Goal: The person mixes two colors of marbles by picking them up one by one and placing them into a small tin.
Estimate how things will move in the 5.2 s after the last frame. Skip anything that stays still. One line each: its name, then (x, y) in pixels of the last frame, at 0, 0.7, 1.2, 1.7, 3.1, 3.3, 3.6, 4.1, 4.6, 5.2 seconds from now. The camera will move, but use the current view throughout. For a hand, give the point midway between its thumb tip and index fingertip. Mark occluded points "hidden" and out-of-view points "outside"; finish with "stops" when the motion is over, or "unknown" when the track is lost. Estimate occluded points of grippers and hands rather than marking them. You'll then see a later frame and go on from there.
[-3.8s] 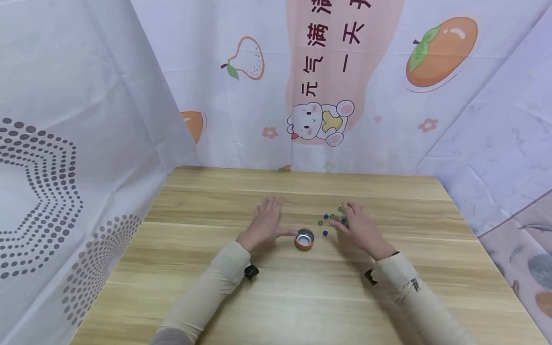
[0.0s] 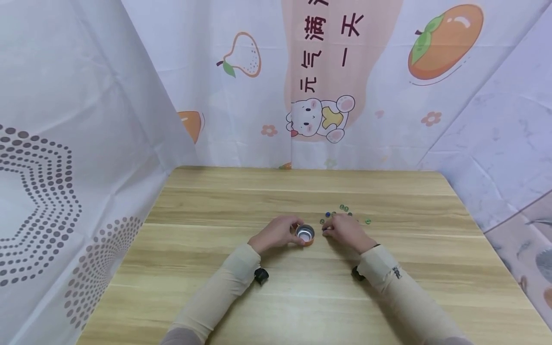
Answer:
blue marble: (324, 228) (325, 228) (327, 229) (326, 229) (319, 225) (317, 226) (313, 229) (312, 230) (312, 230) (304, 233)
right hand: (322, 234) (323, 235) (325, 237) (325, 236) (317, 231) (314, 231) (311, 233) stops

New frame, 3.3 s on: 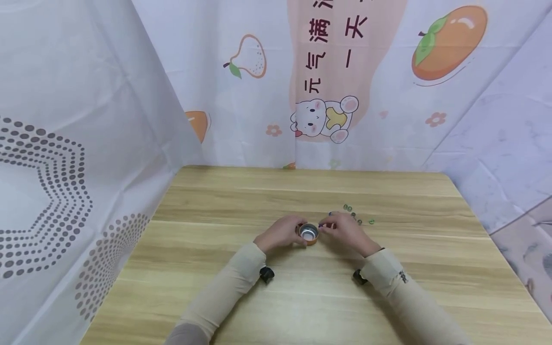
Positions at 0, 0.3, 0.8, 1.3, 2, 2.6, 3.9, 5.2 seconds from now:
blue marble: (320, 225) (316, 228) (315, 229) (315, 229) (306, 231) stops
right hand: (317, 230) (314, 232) (313, 233) (314, 233) (313, 233) (324, 224) (327, 221) (324, 225)

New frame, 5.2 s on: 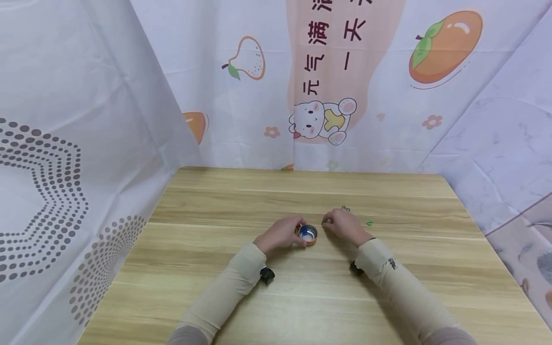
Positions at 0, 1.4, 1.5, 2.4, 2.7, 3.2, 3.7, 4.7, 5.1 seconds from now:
green glass marble: (323, 222) (323, 222) (323, 221) (317, 223) (316, 225) (315, 228) stops
right hand: (322, 227) (322, 225) (321, 224) (317, 227) (315, 229) (315, 232) stops

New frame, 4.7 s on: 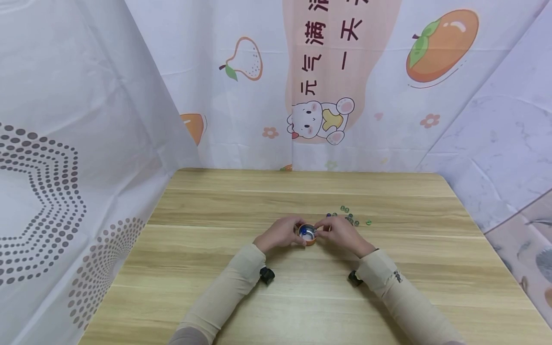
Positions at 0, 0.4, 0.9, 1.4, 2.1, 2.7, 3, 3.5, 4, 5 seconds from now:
right hand: (313, 234) (314, 234) (315, 233) (322, 224) (326, 218) (329, 215) (328, 216) (327, 217) (324, 215) (321, 213)

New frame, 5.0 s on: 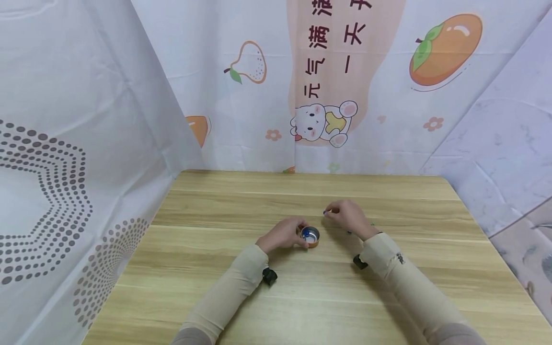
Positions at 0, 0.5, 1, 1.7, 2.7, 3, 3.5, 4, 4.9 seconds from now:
blue marble: (325, 213) (320, 219) (317, 224) (315, 230) stops
right hand: (324, 215) (320, 221) (317, 227) (315, 235) (316, 236) (317, 236) (317, 236) (317, 236) (334, 224)

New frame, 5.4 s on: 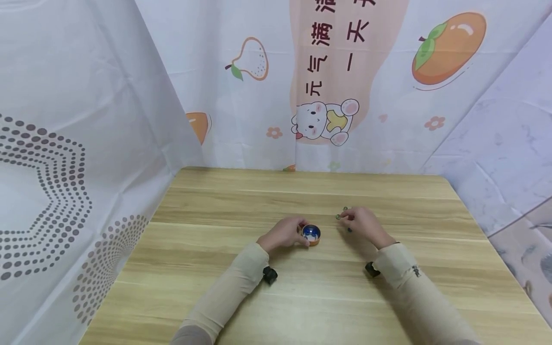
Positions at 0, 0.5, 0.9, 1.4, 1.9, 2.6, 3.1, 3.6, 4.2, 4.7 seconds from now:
green glass marble: (338, 217) (338, 217) (338, 217) (338, 217) (338, 216) (335, 216) (332, 218) (327, 221) (322, 227) (319, 231)
right hand: (340, 221) (340, 218) (338, 219) (338, 219) (338, 218) (336, 217) (333, 221) (327, 224) (320, 232) (319, 235)

